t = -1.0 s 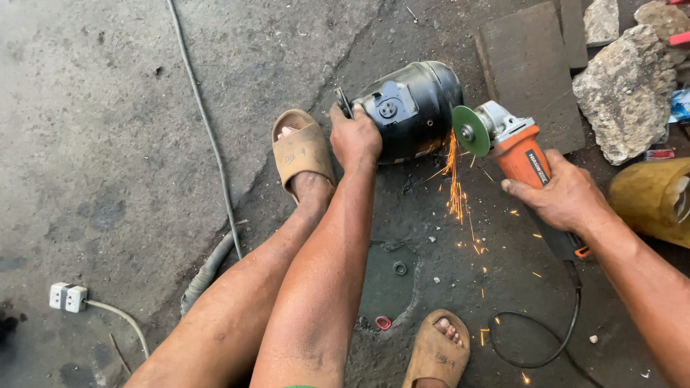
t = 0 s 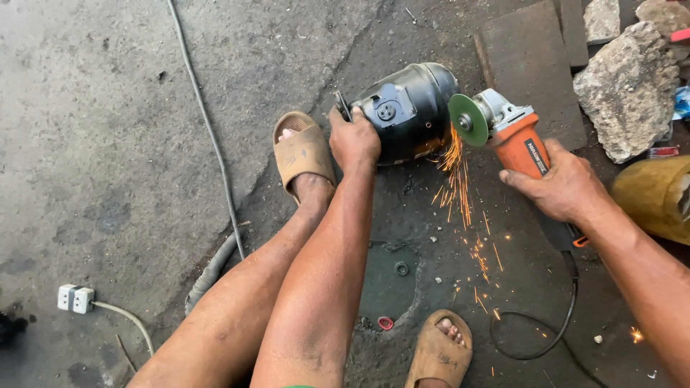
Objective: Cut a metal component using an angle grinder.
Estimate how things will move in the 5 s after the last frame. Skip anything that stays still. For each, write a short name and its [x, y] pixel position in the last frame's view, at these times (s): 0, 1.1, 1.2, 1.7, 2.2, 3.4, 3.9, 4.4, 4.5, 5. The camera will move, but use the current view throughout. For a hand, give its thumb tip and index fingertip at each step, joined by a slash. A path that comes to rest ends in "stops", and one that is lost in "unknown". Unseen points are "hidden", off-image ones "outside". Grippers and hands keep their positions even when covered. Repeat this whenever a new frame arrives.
orange angle grinder with green disc: [520, 148] [519, 154] [518, 153] [520, 155] [518, 156] [521, 146] [519, 135] [519, 137] [517, 131] [515, 125]
right hand: [504, 176]/[532, 169] [505, 182]/[531, 174] [505, 183]/[528, 172] [506, 185]/[529, 171] [505, 186]/[529, 172] [506, 177]/[533, 171] [501, 166]/[531, 161] [502, 167]/[531, 163] [500, 163]/[532, 158] [497, 156]/[529, 150]

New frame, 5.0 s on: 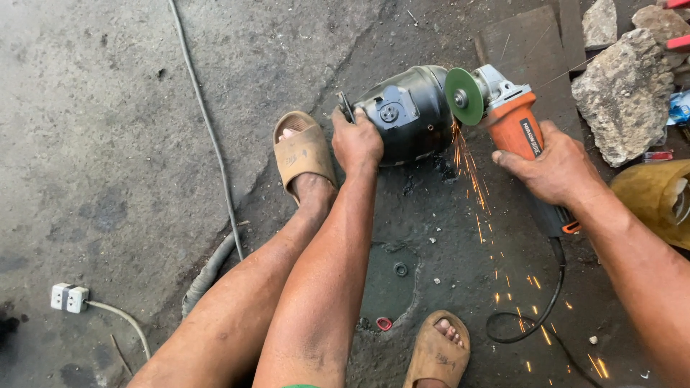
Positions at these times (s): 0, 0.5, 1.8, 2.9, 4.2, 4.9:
orange angle grinder with green disc: [514, 127] [520, 141] [519, 145] [517, 143] [516, 130] [513, 132]
right hand: [497, 158]/[528, 152] [502, 171]/[533, 165] [503, 175]/[532, 170] [501, 173]/[528, 164] [499, 162]/[529, 155] [498, 162]/[528, 156]

